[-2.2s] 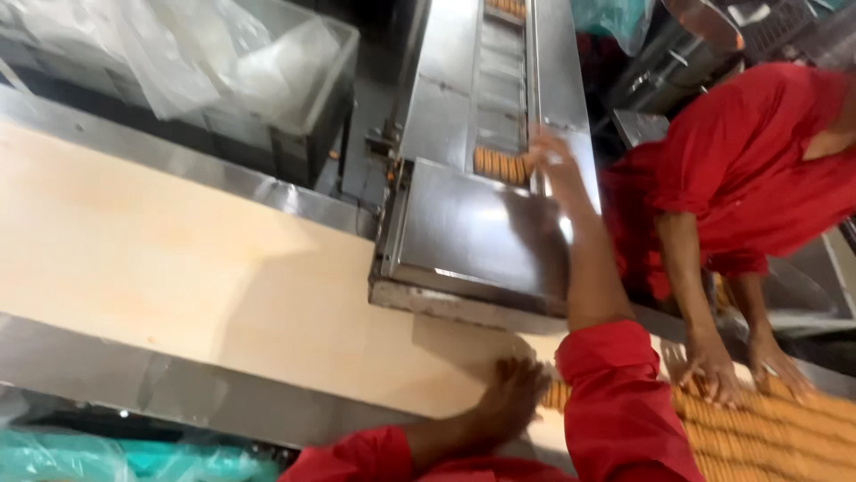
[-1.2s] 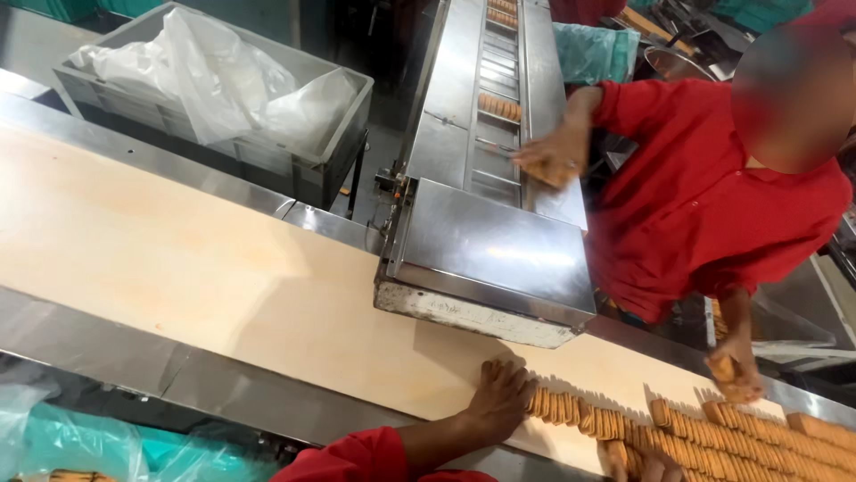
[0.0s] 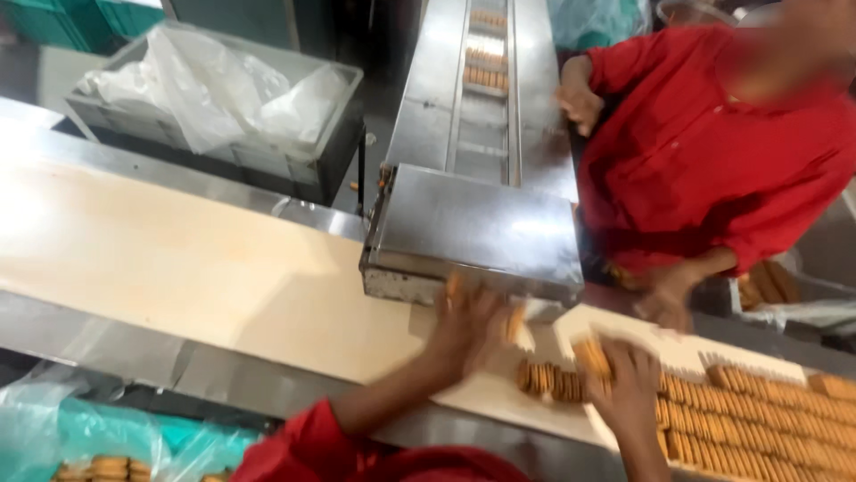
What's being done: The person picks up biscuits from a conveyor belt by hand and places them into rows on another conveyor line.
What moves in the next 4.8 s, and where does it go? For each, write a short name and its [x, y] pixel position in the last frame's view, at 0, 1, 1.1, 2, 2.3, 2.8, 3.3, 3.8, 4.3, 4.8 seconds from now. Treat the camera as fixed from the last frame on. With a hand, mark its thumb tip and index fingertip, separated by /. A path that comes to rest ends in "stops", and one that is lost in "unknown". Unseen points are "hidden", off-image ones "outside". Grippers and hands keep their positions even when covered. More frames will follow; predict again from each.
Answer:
stack of golden biscuits: [481, 308] [476, 132] [482, 97] stops
stack of golden biscuits: [609, 359] [488, 68] stops
stack of golden biscuits: hidden [525, 359] [525, 359] [517, 365] [503, 367] [490, 356] [435, 202] [454, 180] [478, 152] [478, 152]
stack of golden biscuits: hidden hidden hidden [578, 377] [557, 378] [542, 372] [502, 209] [477, 127] stops
left hand: [492, 337]/[510, 301] [482, 161]/[487, 145] [485, 169]/[482, 150] [513, 393]/[512, 345] [519, 390]/[515, 346] [517, 388]/[521, 354] [474, 237]/[471, 200] [478, 208]/[479, 174] [433, 141]/[449, 123] [435, 141]/[452, 128]
right hand: [584, 370]/[601, 337] [516, 127]/[507, 121] [516, 135]/[506, 126] [544, 395]/[568, 354] [536, 394]/[543, 358] [527, 396]/[528, 356] [488, 228]/[488, 189] [500, 106]/[489, 103] [527, 114]/[516, 109] [511, 134]/[495, 127]

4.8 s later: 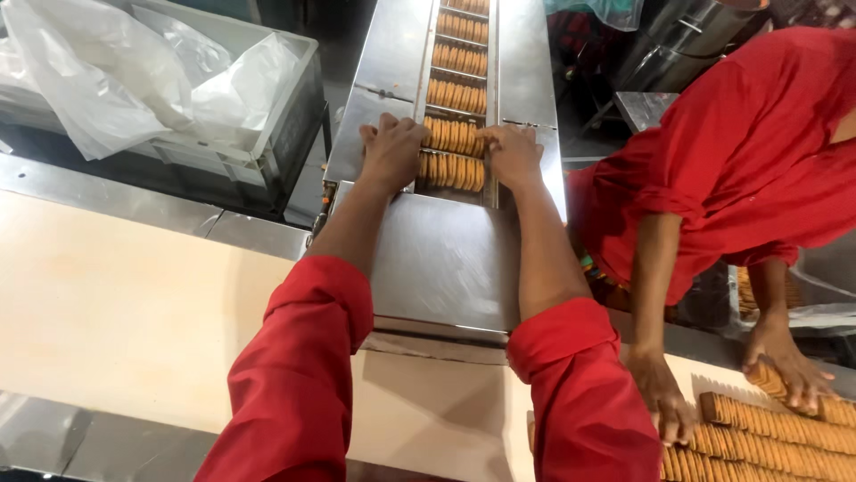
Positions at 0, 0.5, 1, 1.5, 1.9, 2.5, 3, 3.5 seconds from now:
left hand: [405, 154]/[426, 138] [418, 139]/[425, 126] [424, 134]/[424, 122] [418, 129]/[417, 127] [428, 132]/[427, 127] [423, 133]/[423, 136] [418, 140]/[418, 140] [429, 191]/[427, 193]
right hand: [496, 146]/[478, 136] [483, 136]/[469, 122] [474, 143]/[458, 108] [581, 129]/[546, 122] [624, 250]/[577, 229] [603, 233]/[583, 220] [612, 252]/[596, 227] [574, 199]/[583, 171]

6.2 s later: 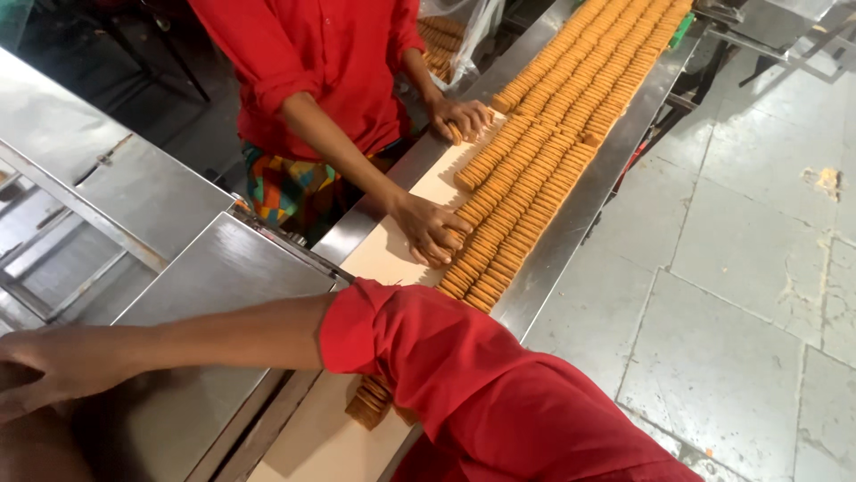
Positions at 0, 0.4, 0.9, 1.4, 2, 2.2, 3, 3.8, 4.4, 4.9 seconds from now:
stack of golden biscuits: hidden hidden hidden [365, 439] [376, 449] [378, 448] outside outside outside outside
stack of golden biscuits: hidden hidden hidden [402, 399] [424, 382] [424, 383] [413, 422] [3, 293] outside outside
single rectangular biscuit: hidden hidden hidden hidden hidden hidden hidden [171, 389] [171, 389] [184, 463]
left hand: outside/[31, 337] outside outside [50, 357]/[34, 340] [403, 460]/[373, 436] [414, 442]/[379, 416] [413, 436]/[372, 409] [137, 337]/[72, 318] [114, 304]/[72, 279] [197, 474]/[181, 474]
right hand: [1, 424]/outside [7, 391]/outside [25, 381]/[17, 338] [154, 337]/[148, 330] [438, 404]/[414, 363] [438, 396]/[410, 366] [422, 414]/[386, 390] [68, 248]/[30, 231] [51, 207]/[27, 212] [209, 381]/[197, 383]

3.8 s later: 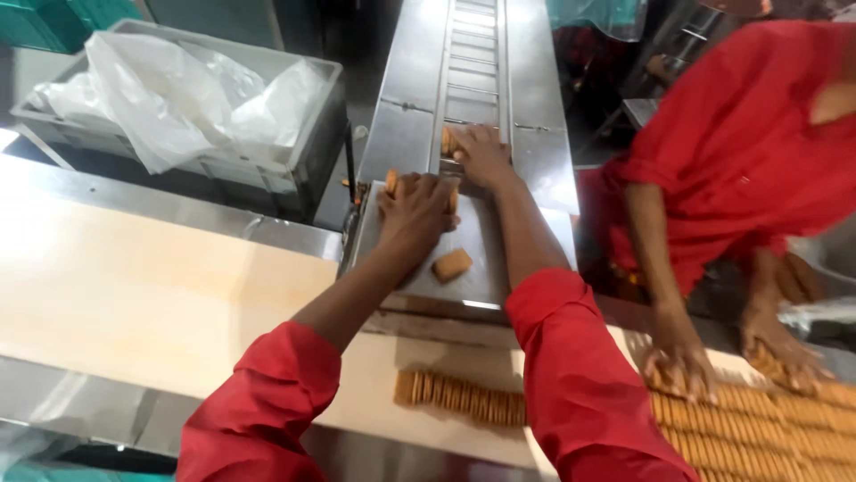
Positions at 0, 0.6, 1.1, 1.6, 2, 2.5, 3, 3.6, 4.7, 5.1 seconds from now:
stack of golden biscuits: [421, 191] [470, 124] [470, 124] hidden hidden hidden hidden hidden hidden hidden
stack of golden biscuits: [468, 143] [473, 89] [473, 89] hidden hidden hidden hidden hidden hidden hidden
single rectangular biscuit: [452, 265] [452, 265] [416, 309] [362, 389] hidden hidden hidden hidden hidden hidden
stack of golden biscuits: [435, 391] [435, 391] [435, 391] [400, 393] [384, 383] [370, 378] [404, 255] [416, 185] hidden hidden
stack of golden biscuits: [502, 408] [502, 408] [502, 408] [483, 422] [463, 399] [445, 389] [496, 285] [464, 168] hidden hidden
small bunch of biscuits: hidden hidden hidden hidden hidden [411, 378] [453, 270] [451, 274] [443, 453] hidden
stack of golden biscuits: hidden hidden hidden hidden hidden hidden hidden [511, 458] [511, 458] [475, 453]
left hand: [455, 222]/[452, 181] [459, 194]/[460, 163] [408, 322]/[410, 312] [353, 406]/[355, 384] [358, 404]/[367, 359] [407, 407]/[402, 363] [446, 293]/[448, 249] [447, 217]/[451, 183] [458, 480]/[466, 445] outside/[478, 441]
right hand: [463, 146]/[462, 122] [502, 126]/[490, 117] [473, 289]/[463, 281] [494, 447]/[482, 395] [477, 418]/[458, 372] [422, 411]/[430, 359] [476, 306]/[482, 260] [491, 159]/[483, 136] [551, 461]/[564, 424] outside/[540, 444]

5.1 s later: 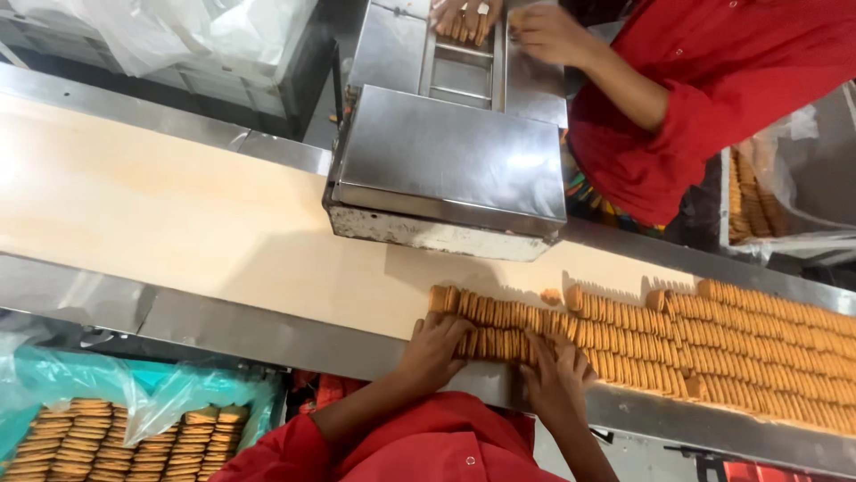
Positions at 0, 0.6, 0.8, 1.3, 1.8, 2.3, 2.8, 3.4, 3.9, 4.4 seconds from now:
stack of golden biscuits: [468, 340] [461, 341] [453, 312] [414, 131] [435, 78] [463, 50] outside outside outside hidden
stack of golden biscuits: [532, 348] [529, 359] [529, 335] [455, 94] outside outside outside outside outside hidden
stack of golden biscuits: [460, 303] [460, 303] [460, 303] [460, 303] [460, 303] [460, 303] [460, 303] [419, 306] [384, 285] [411, 146]
stack of golden biscuits: [522, 316] [522, 316] [522, 316] [522, 316] [522, 316] [522, 316] [501, 315] [487, 317] [447, 292] [478, 164]
left hand: [462, 365]/[471, 328] [463, 368]/[474, 326] [468, 321]/[483, 286] [461, 182]/[456, 136] [460, 153]/[460, 107] [469, 115]/[472, 87] [432, 293]/[415, 249] [434, 325]/[435, 286] [421, 305]/[421, 273] [449, 190]/[448, 146]
right hand: [521, 369]/[527, 333] [504, 371]/[507, 327] [511, 335]/[519, 290] [471, 186]/[472, 142] [492, 85]/[480, 66] [520, 78]/[505, 67] [493, 288]/[486, 256] [485, 336]/[473, 291] [432, 311]/[429, 268] [457, 189]/[464, 145]

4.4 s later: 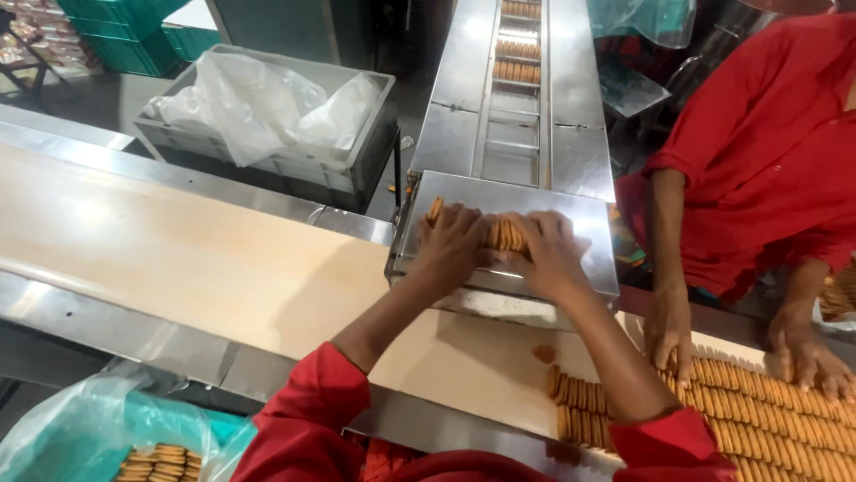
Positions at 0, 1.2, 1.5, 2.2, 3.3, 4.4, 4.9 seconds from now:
stack of golden biscuits: [455, 221] [511, 115] hidden hidden hidden hidden hidden
stack of golden biscuits: [519, 234] [513, 84] hidden hidden hidden hidden hidden
stack of golden biscuits: [583, 427] [583, 427] [571, 427] [561, 419] [464, 231] [453, 219] [443, 195]
stack of golden biscuits: hidden hidden [639, 444] [628, 434] [542, 244] [524, 232] [551, 181]
left hand: [493, 257]/[490, 216] [508, 218]/[498, 188] [565, 424]/[572, 387] [558, 462]/[568, 410] [496, 259]/[500, 220] [496, 250]/[492, 210] [476, 224]/[471, 191]
right hand: [501, 255]/[506, 213] [536, 218]/[526, 209] [628, 391]/[637, 364] [626, 456]/[629, 411] [530, 265]/[532, 221] [511, 251]/[517, 214] [528, 200]/[526, 169]

